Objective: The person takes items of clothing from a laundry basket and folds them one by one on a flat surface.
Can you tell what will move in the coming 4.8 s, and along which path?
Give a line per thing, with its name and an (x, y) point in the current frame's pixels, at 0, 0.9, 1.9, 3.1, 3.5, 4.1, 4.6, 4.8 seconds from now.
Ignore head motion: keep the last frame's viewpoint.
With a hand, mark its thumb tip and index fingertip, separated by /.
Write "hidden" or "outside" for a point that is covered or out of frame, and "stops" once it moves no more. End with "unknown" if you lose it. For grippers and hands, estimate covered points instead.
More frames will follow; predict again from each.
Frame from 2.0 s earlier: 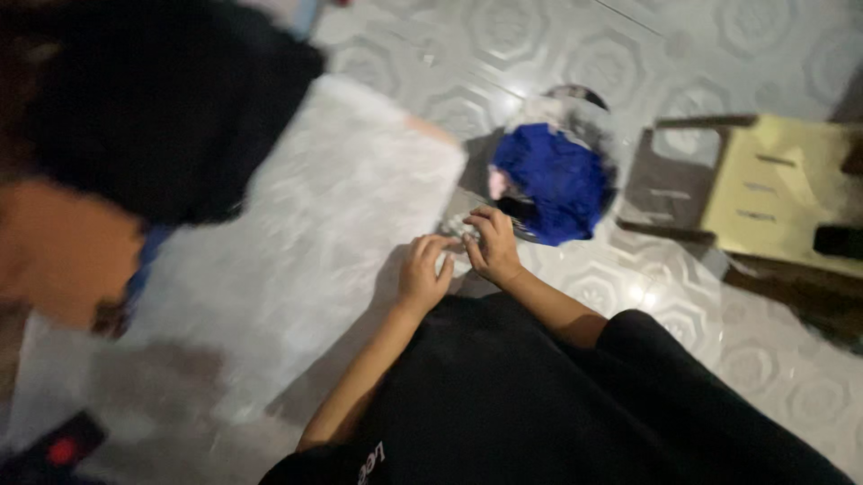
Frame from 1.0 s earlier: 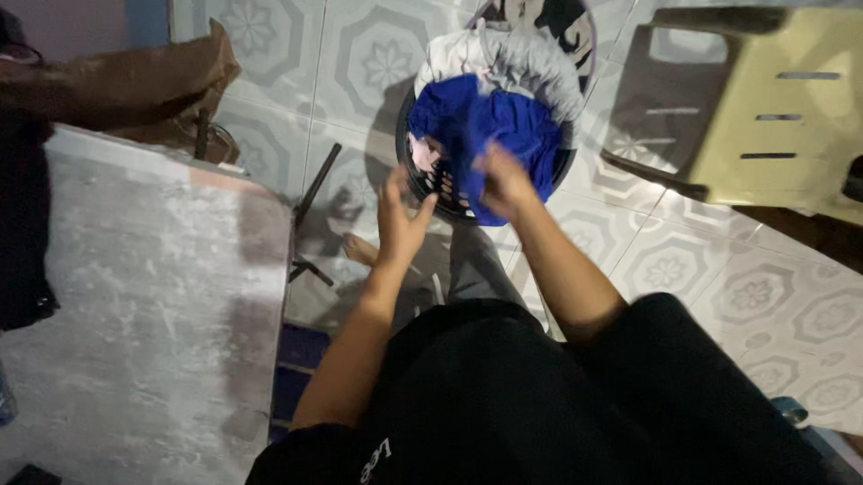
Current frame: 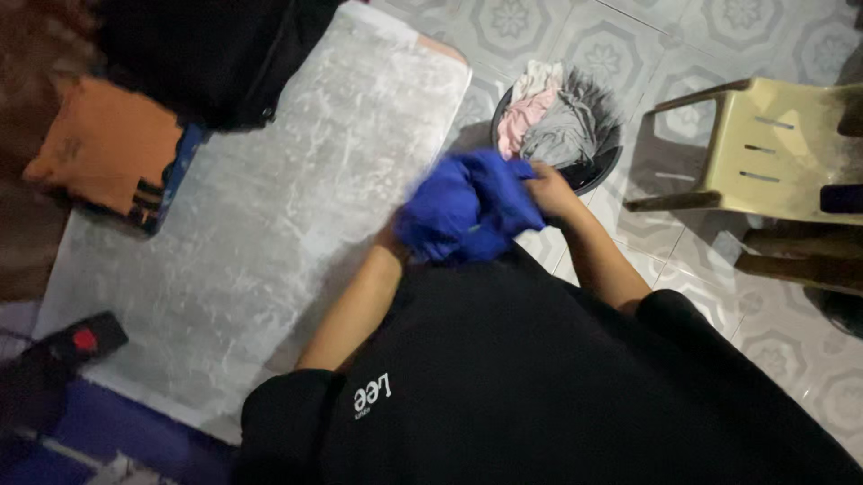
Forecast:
blue T-shirt with green logo: (467, 205) (480, 119) (506, 166) (497, 86) (492, 145) (495, 141) (458, 141) (486, 156)
left hand: (444, 189)/(473, 188) (477, 173)/(470, 161) (475, 150)/(507, 154) (476, 206)/(456, 199) (459, 105)/(499, 117) (460, 143)/(483, 148) (412, 124)/(458, 111) (469, 149)/(487, 134)
right hand: (515, 187)/(501, 174) (515, 161)/(519, 155) (503, 127)/(491, 117) outside (533, 86)/(538, 70) (525, 73)/(525, 90) (503, 143)/(493, 154) (488, 114)/(466, 131)

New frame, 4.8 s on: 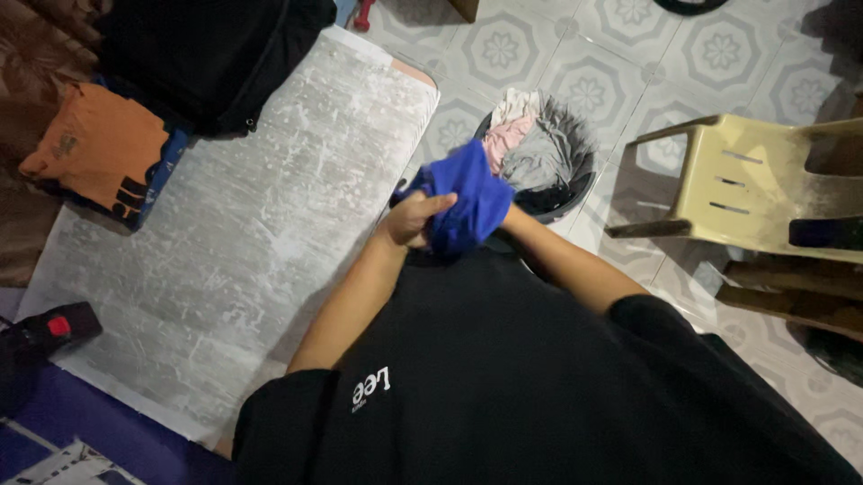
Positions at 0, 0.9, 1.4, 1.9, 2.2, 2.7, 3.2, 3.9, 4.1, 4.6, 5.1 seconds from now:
blue T-shirt with green logo: (461, 199) (476, 146) (320, 234) (248, 252) (253, 231) (256, 233) (240, 235) (268, 236) (265, 248) (253, 249) (229, 232)
left hand: (446, 192)/(465, 177) (328, 192)/(317, 189) (201, 349)/(187, 335) (52, 308)/(29, 312) (194, 310)/(149, 338) (173, 327)/(163, 336) (298, 325)/(270, 340) (330, 376)/(318, 375) (320, 386)/(310, 391) (314, 414)/(296, 405) (274, 396)/(264, 387)
right hand: (464, 160)/(444, 175) (637, 73)/(629, 73) (443, 64)/(442, 61) (258, 42)/(264, 46) (347, 162)/(353, 121) (319, 116)/(321, 109) (332, 181)/(324, 159) (410, 125)/(407, 124) (400, 122)/(398, 121) (391, 117)/(379, 117) (389, 125)/(391, 127)

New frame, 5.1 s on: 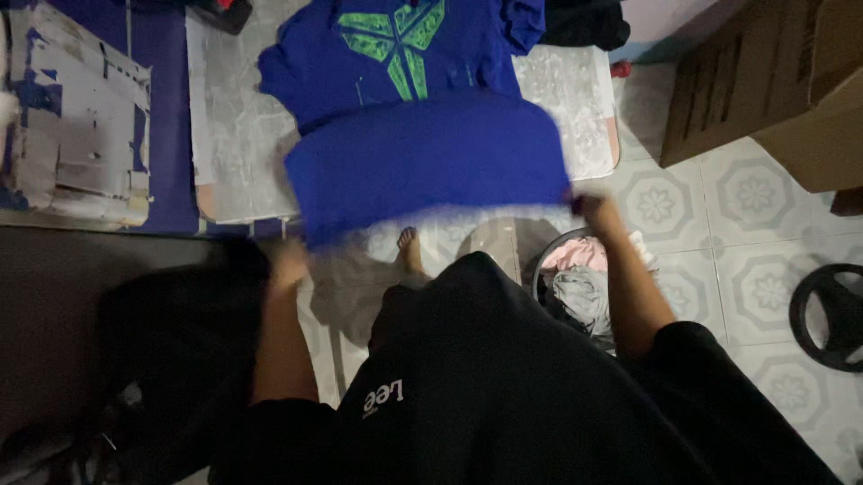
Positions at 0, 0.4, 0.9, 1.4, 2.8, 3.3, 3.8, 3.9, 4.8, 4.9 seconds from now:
blue T-shirt with green logo: (418, 115) (423, 208) (343, 52) (469, 111) (460, 158) (498, 156) (514, 198) (479, 166) (496, 176) (496, 174)
left hand: (294, 232)/(295, 219) (317, 251)/(315, 248) (14, 12)/outside (267, 197)/(263, 188) (328, 186)/(346, 189) (314, 179)/(338, 179) (344, 199)/(358, 204) (291, 160)/(312, 156) (329, 234)/(321, 242) (333, 234)/(324, 242)
right hand: (583, 194)/(579, 194) (570, 255)/(565, 246) outside (693, 144)/(670, 148) (578, 136)/(566, 142) (690, 97)/(669, 89) (690, 107)/(682, 110) (672, 101)/(667, 106) (668, 76)/(667, 84) (663, 79)/(661, 89)

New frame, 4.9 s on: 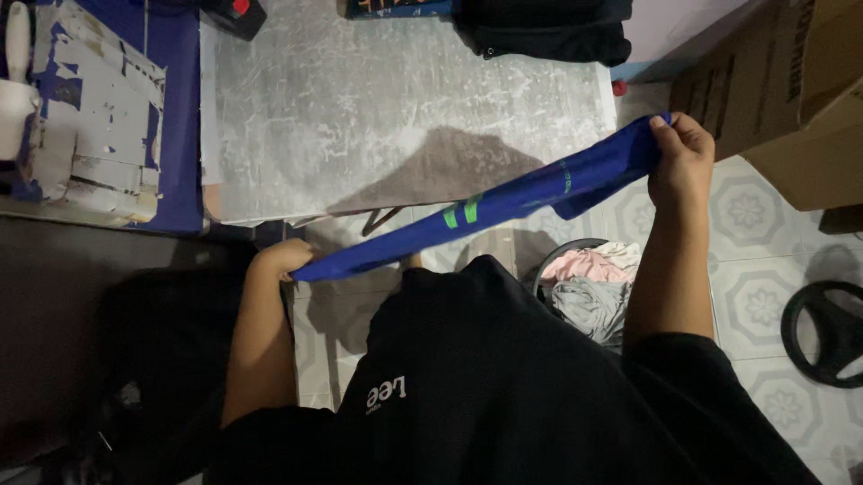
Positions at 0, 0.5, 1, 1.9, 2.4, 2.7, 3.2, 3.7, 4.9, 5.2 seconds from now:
blue T-shirt with green logo: (488, 207) (445, 179) (421, 152) outside outside (433, 72) (402, 159) (417, 141) (418, 149) (416, 137)
left hand: (322, 260)/(313, 268) (239, 167)/(242, 168) (224, 119)/(227, 114) outside outside (253, 103)/(254, 101) (276, 235)/(274, 233) (335, 127)/(321, 113) (338, 148)/(323, 146) (315, 126)/(305, 123)
right hand: (657, 120)/(655, 130) (649, 118)/(652, 128) (624, 73)/(625, 63) outside outside (602, 93)/(593, 84) (541, 200)/(537, 198) (529, 116)/(553, 104) (500, 106)/(508, 101) (526, 95)/(532, 92)

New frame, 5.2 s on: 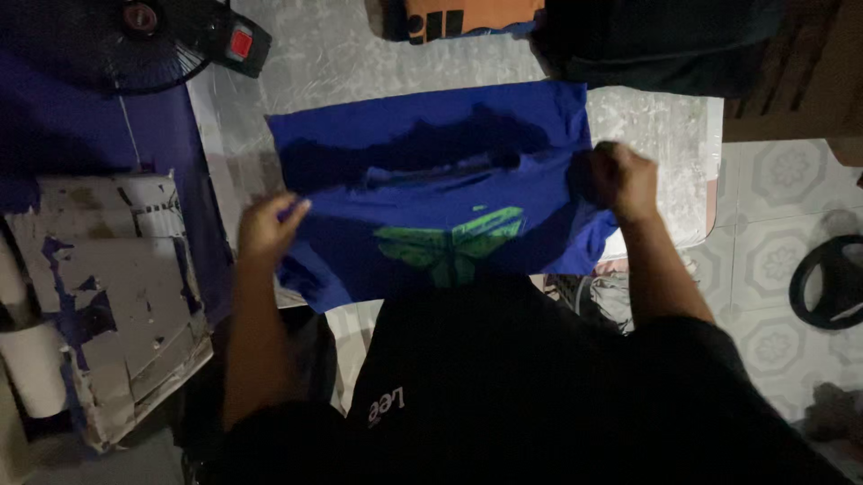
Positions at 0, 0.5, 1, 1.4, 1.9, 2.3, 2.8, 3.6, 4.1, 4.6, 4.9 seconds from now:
blue T-shirt with green logo: (438, 202) (438, 179) (427, 164) (450, 192) (423, 112) (417, 53) (424, 137) (427, 135) (437, 158) (428, 140) (428, 140)
left hand: (307, 206)/(295, 196) (312, 184)/(275, 170) (308, 250)/(294, 257) (279, 268)/(270, 269) (157, 60)/(143, 63) (182, 130)/(185, 143) (295, 226)/(285, 227) (475, 151)/(463, 121) (506, 150)/(502, 98) (481, 164)/(471, 118) (334, 204)/(297, 193)
right hand: (589, 151)/(599, 149) (593, 155)/(618, 148) (574, 218)/(584, 223) (667, 190)/(682, 185) outside (707, 34)/(711, 40) (577, 186)/(587, 179) (574, 96)/(606, 79) (596, 148)/(610, 129) (554, 114)/(573, 76) (449, 111)/(445, 72)

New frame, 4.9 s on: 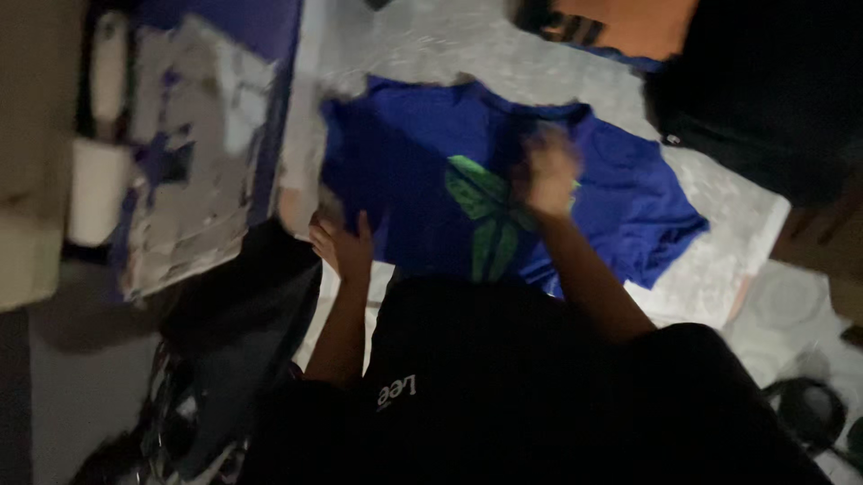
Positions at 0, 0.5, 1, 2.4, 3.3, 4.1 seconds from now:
blue T-shirt with green logo: (492, 189) (437, 171) (392, 146) (443, 133) (451, 171) (436, 161)
left hand: (375, 217)/(342, 194) (328, 221)/(306, 221) (325, 219)/(327, 221) (357, 236)/(356, 224) (422, 221)/(408, 207) (441, 267)/(437, 250)
right hand: (520, 170)/(531, 134) (433, 88)/(440, 49) (406, 47)/(398, 17) (587, 167)/(586, 149) (497, 214)/(493, 190) (535, 214)/(533, 204)

